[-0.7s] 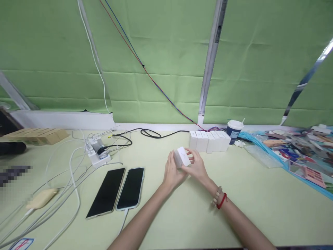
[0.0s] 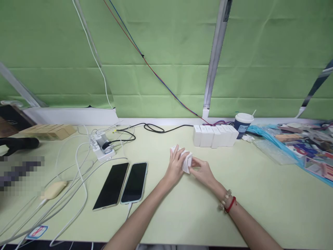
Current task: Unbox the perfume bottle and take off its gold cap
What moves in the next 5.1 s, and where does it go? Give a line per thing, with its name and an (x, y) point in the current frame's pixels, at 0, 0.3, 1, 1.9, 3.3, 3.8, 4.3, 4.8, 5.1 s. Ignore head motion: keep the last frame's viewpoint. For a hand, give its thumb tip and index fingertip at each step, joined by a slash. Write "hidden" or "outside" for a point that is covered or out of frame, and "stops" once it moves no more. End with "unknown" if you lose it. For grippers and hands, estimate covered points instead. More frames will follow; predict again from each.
white perfume carton: (183, 160) (186, 158) (186, 158) (183, 157) (171, 152) stops
round glass perfume bottle: hidden hidden (186, 158) (192, 158) (194, 162) stops
gold cylindrical cap: hidden hidden hidden (197, 153) (198, 154) (198, 153) (203, 150) (207, 151) (205, 153)
tiny gold spray nozzle: hidden hidden hidden hidden hidden hidden (200, 152) (246, 192) (246, 192)
left hand: (187, 164)/(189, 154) (185, 162)/(184, 150) (187, 163)/(184, 148) (186, 162)/(186, 147) (199, 171)/(192, 155) stops
right hand: (189, 168)/(186, 161) (193, 160)/(195, 151) (189, 166)/(189, 162) (197, 157)/(195, 153) (197, 156)/(195, 152) (197, 156)/(194, 150) (204, 150)/(202, 146) (203, 151)/(204, 149) (201, 153)/(202, 151)

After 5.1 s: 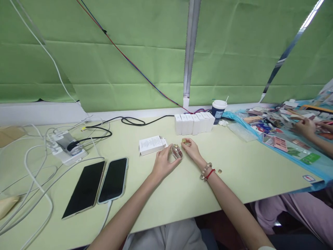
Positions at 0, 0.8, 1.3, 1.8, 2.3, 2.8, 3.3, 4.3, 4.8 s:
gold cylindrical cap: (185, 142) (196, 139) (197, 134) (201, 135) (205, 136) stops
tiny gold spray nozzle: (220, 171) hidden hidden hidden (211, 165) hidden hidden hidden (195, 142)
left hand: (179, 158)/(173, 145) (178, 160)/(172, 146) (179, 163)/(168, 150) (175, 157)/(172, 144) (174, 156)/(171, 148) (172, 154)/(170, 146) (172, 159)/(171, 148) (157, 174)/(158, 166) unknown
right hand: (181, 143)/(182, 140) (197, 143)/(197, 135) (194, 143)/(193, 138) (198, 144)/(198, 137) (211, 166)/(210, 165) (191, 145)/(191, 145) (189, 148)/(191, 149) (193, 144)/(190, 142) (267, 109)/(257, 108)

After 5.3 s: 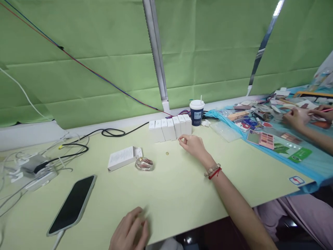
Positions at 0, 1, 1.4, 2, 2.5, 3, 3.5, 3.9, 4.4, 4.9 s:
white perfume carton: (123, 158) (123, 158) (123, 158) (123, 158) (123, 158) (123, 158) (123, 158) (123, 158) (130, 158) (133, 160)
round glass perfume bottle: (144, 165) (149, 161) (154, 159) stops
tiny gold spray nozzle: (167, 153) (167, 154) (167, 155) (171, 151) (174, 151) stops
left hand: (141, 223)/(146, 223) (154, 169)/(145, 157) (156, 164)/(147, 159) (128, 162)/(126, 155) (130, 162)/(129, 156) (126, 160)/(126, 160) (133, 162)/(133, 162) (135, 163)/(135, 162) (134, 163)/(124, 158) (136, 166)/(120, 155)
right hand: (182, 141)/(180, 141) (166, 158)/(164, 154) (167, 155)/(168, 156) (173, 152)/(171, 150) (176, 151)/(173, 147) (181, 146)/(175, 142) (181, 148)/(175, 146) (179, 148)/(176, 146) (176, 151)/(173, 148) (175, 152)/(175, 150)

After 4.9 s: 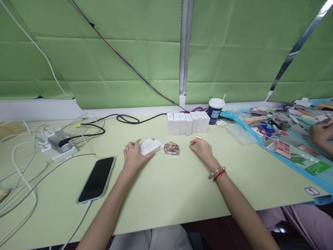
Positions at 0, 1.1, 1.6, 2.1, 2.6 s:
white perfume carton: (148, 147) (144, 139) (141, 140) (147, 145) (146, 147)
left hand: (154, 153)/(139, 140) (152, 147)/(132, 139) (151, 146)/(128, 139) (146, 149)/(138, 140) (109, 174)/(89, 172)

